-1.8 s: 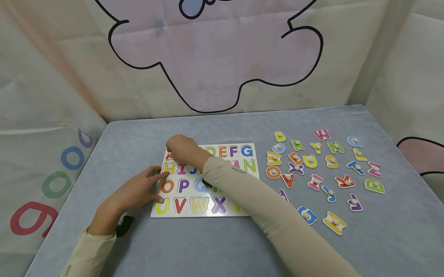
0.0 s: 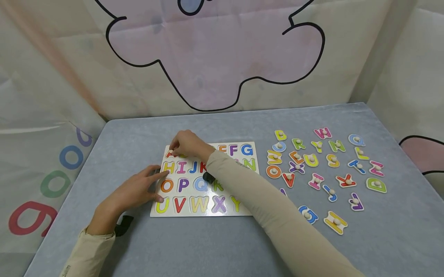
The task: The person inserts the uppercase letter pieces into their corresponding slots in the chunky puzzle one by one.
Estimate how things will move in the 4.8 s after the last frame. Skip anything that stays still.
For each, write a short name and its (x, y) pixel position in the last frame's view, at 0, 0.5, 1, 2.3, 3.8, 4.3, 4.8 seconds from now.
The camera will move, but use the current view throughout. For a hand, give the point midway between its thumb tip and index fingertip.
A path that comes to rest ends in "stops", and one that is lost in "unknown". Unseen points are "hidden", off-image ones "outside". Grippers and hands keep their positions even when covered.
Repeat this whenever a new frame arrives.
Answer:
yellow letter B puzzle piece: (280, 135) (280, 135) (280, 135) (280, 135) (275, 128) (258, 129) (232, 135)
right hand: (172, 152) (173, 152) (193, 142) (285, 132) (280, 128) (262, 128) (235, 134)

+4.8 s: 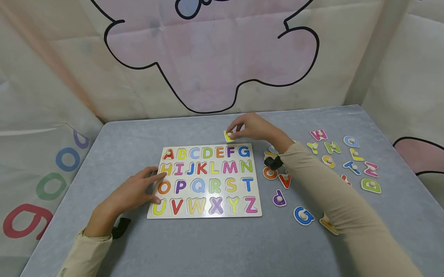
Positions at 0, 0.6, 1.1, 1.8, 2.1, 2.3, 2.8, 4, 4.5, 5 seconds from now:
yellow letter B puzzle piece: (229, 136) (207, 143) (195, 149) (184, 154) stops
right hand: (232, 136) (207, 142) (195, 148) (184, 154) (183, 155) (183, 154) (183, 155) (200, 147) (230, 137) (270, 137)

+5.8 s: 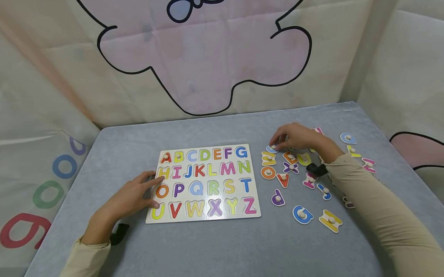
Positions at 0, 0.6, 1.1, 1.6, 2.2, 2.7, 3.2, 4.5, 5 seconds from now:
light blue letter C puzzle piece: (272, 148) (273, 146) (273, 146) (272, 146) (254, 139) (222, 143) (205, 149) (191, 157) (192, 156)
right hand: (277, 148) (277, 147) (277, 146) (276, 146) (258, 141) (225, 144) (207, 151) (194, 157) (195, 155)

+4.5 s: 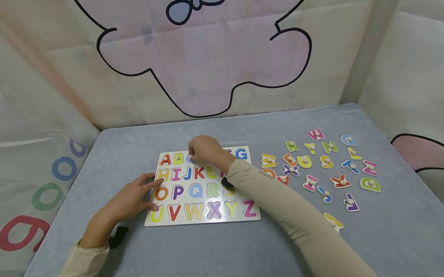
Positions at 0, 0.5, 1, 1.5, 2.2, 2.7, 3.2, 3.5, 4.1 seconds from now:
green letter D puzzle piece: (370, 185) (370, 185) (370, 185) (370, 185) (370, 185) (370, 185) (370, 185) (370, 185) (360, 176)
right hand: (194, 159) (194, 157) (215, 153) (265, 145) (334, 160) (367, 171) (379, 183) (379, 185) (368, 175)

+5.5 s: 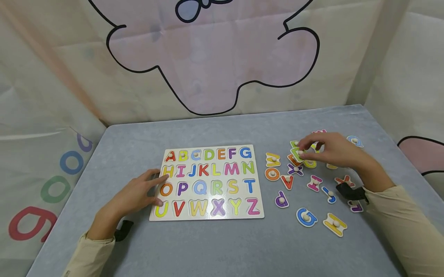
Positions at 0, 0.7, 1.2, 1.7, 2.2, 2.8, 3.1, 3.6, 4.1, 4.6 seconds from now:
green letter D puzzle piece: (298, 155) (263, 148) (236, 151) (218, 154) (210, 155) stops
right hand: (304, 154) (267, 148) (238, 151) (220, 154) (211, 154) (211, 156) (211, 156) (213, 154) (235, 150) (279, 155)

